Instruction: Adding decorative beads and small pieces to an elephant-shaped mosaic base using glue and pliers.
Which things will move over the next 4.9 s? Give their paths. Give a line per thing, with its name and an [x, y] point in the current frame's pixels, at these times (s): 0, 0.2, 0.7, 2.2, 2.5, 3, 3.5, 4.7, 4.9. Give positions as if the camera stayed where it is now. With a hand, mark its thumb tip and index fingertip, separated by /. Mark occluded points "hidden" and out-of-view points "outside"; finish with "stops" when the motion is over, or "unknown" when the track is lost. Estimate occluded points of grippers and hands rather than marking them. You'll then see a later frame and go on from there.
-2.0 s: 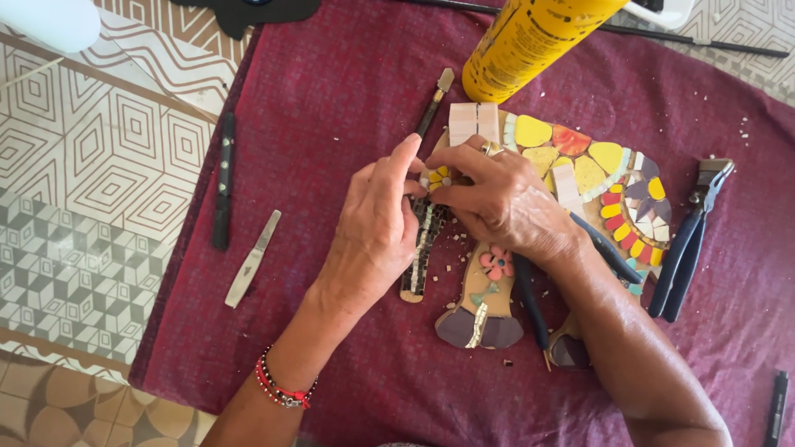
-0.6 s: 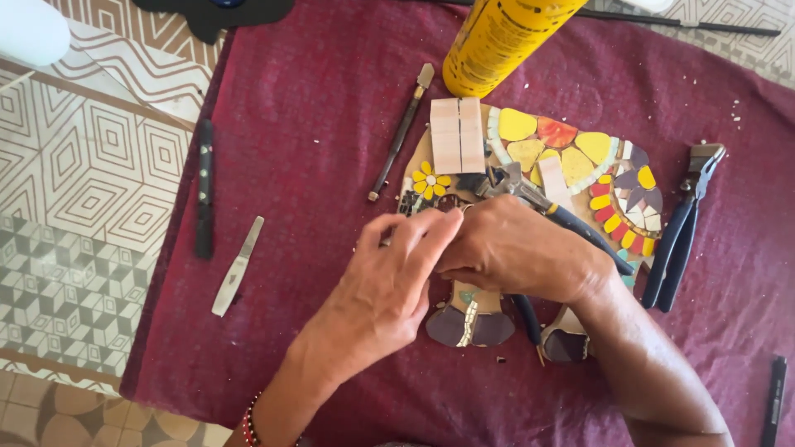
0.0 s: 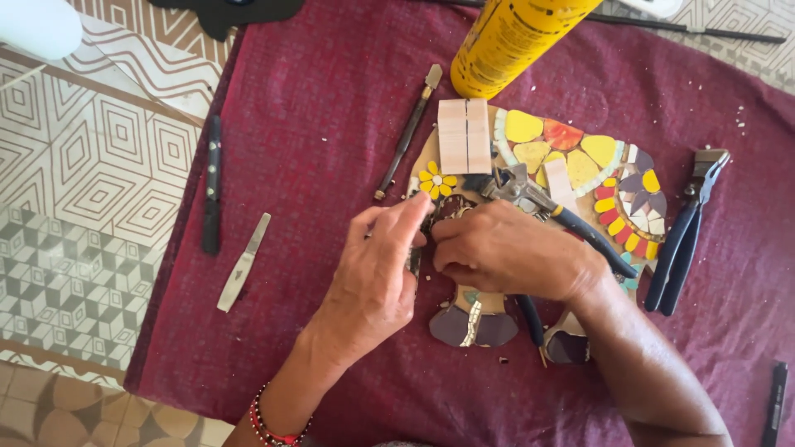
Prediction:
left hand: [395, 253]/[421, 202] [421, 247]/[410, 197] [429, 249]/[406, 209] [408, 229]/[376, 210] [416, 231]/[393, 206] [424, 231]/[417, 200] [441, 213]/[467, 174] [446, 228]/[460, 225] [442, 238]/[463, 235]
right hand: [447, 271]/[460, 275] [441, 253]/[443, 257] [440, 253]/[438, 254] [424, 230]/[417, 233] [429, 232]/[422, 235] [464, 225]/[454, 225] [498, 217]/[498, 219] [486, 210]/[493, 221] [488, 209]/[489, 222]

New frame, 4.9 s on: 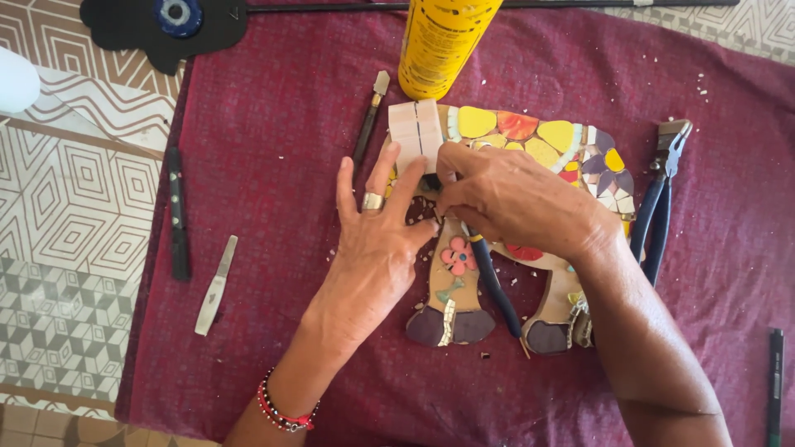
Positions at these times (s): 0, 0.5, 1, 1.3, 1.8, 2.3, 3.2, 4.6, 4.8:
tiny white mosaic tile piece: hidden hidden hidden hidden hidden [427, 219] [426, 216] [357, 201] [355, 199]
left hand: [408, 240]/[427, 235] [402, 235]/[415, 221] [433, 223]/[426, 225] [429, 218]/[437, 210] [425, 221]/[425, 227] [420, 224]/[394, 208] [419, 218]/[400, 214] [343, 214]/[334, 196] [343, 219]/[340, 201]
right hand: [449, 207]/[452, 220] [446, 208]/[461, 219] [451, 219]/[461, 221] [443, 218]/[444, 216] [444, 208]/[437, 210] [434, 223]/[430, 221] [427, 220]/[418, 214] [366, 187]/[364, 197] [368, 186]/[364, 200]

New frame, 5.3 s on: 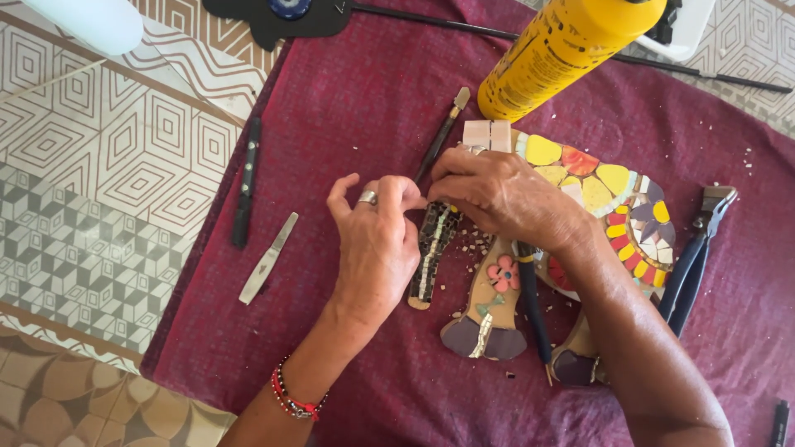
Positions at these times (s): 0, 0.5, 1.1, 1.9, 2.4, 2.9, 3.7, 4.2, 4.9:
left hand: [400, 219]/[416, 201] [402, 220]/[419, 200] [401, 221]/[420, 201] [404, 216]/[428, 204] [403, 215]/[429, 202] [404, 215]/[430, 204] [428, 216]/[453, 211] [459, 235]/[491, 221] [476, 237]/[498, 237]
right hand: [442, 189]/[432, 201] [447, 195]/[433, 201] [455, 196]/[429, 202] [477, 198]/[442, 206] [485, 195]/[453, 204] [487, 196]/[451, 205] [483, 205]/[474, 204] [517, 242]/[514, 240] [515, 240]/[519, 240]

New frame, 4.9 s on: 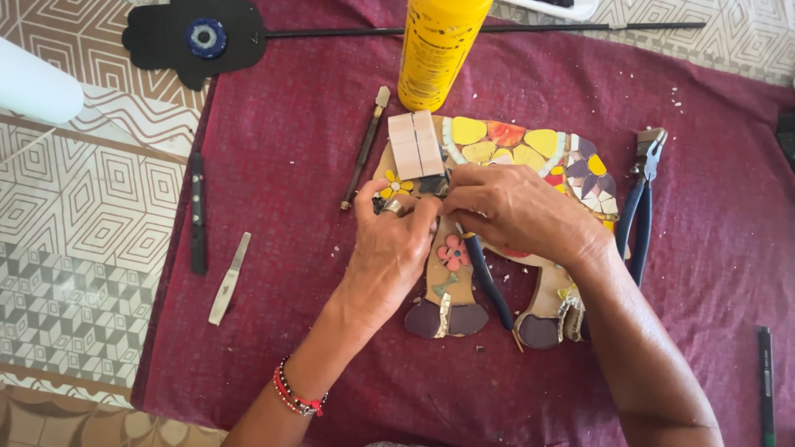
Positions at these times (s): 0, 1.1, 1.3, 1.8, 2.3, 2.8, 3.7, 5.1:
tiny white mosaic tile piece: hidden [416, 214] [416, 209] [420, 218] [419, 211] [412, 211] [413, 205] [374, 196]
left hand: [420, 223]/[434, 219] [408, 216]/[376, 190] [404, 212]/[375, 189] [412, 219]/[383, 199] [408, 220]/[369, 211] [406, 212]/[386, 225] [400, 206]/[375, 218] [368, 202]/[350, 195]
right hand: [453, 218]/[456, 218] [424, 216]/[418, 214] [428, 204]/[426, 199] [432, 201]/[430, 196] [426, 215]/[422, 208] [432, 222]/[427, 213] [429, 212]/[422, 204] [390, 187]/[381, 189]

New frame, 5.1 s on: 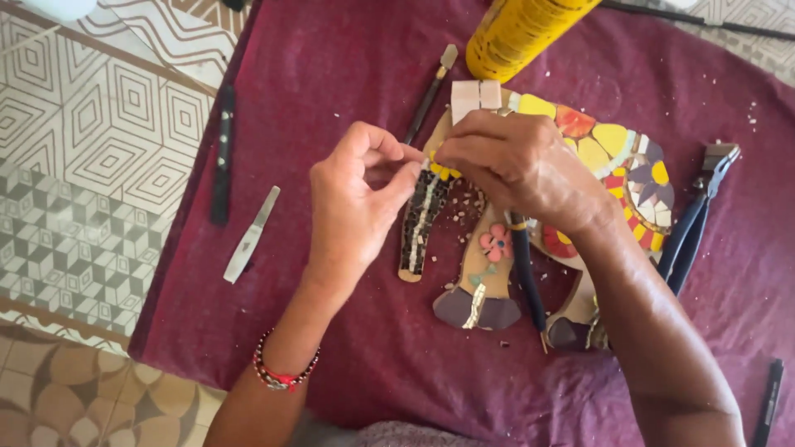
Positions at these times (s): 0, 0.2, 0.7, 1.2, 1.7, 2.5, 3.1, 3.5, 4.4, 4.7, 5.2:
tiny white mosaic tile piece: [427, 161] [423, 161] [421, 164] [449, 158] [435, 164] [446, 173] [449, 176] [450, 175] [429, 156] stops
left hand: [419, 167]/[402, 157] [398, 169]/[403, 154] [396, 183]/[407, 146] [421, 168]/[429, 172] [422, 157]/[426, 175] [441, 169]/[442, 186] [445, 174]/[436, 196] [447, 174]/[436, 199] [411, 157]/[412, 182] [419, 149]/[418, 159] [424, 150]/[424, 163]
right hand: [448, 154]/[437, 155] [435, 159]/[426, 159] [436, 165]/[425, 161] [451, 164]/[454, 152] [444, 165]/[437, 160] [449, 173]/[447, 173] [454, 172]/[453, 175] [453, 173]/[455, 176] [453, 160]/[447, 155] stops

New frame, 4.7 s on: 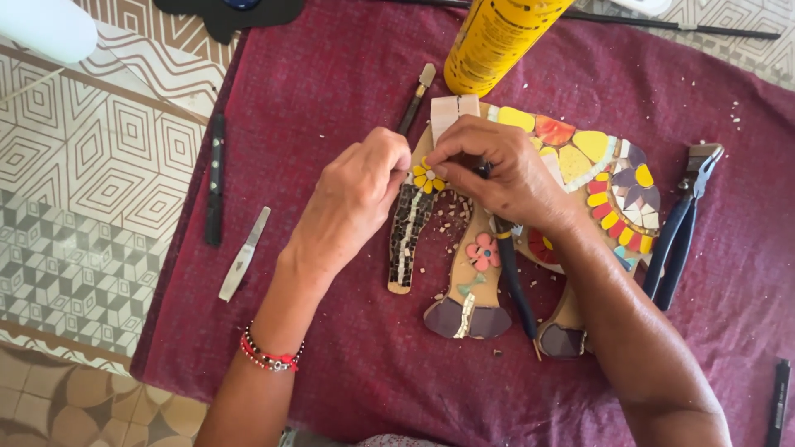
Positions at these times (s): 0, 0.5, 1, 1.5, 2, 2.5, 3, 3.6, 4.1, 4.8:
left hand: [400, 164]/[397, 174] [406, 165]/[404, 177] [408, 167]/[411, 175] [384, 172]/[406, 166] [385, 178]/[403, 168] [376, 179]/[397, 162] [374, 178]/[397, 159] [373, 181]/[400, 158] [376, 187]/[406, 165] [380, 184]/[408, 167]
right hand: [434, 169]/[428, 164] [433, 170]/[429, 166] [434, 168]/[428, 165] [441, 169]/[418, 182] [437, 163]/[417, 177] [438, 163]/[412, 179] [436, 165]/[408, 179] [439, 158]/[407, 177] [432, 161]/[422, 160] [430, 161]/[422, 155]

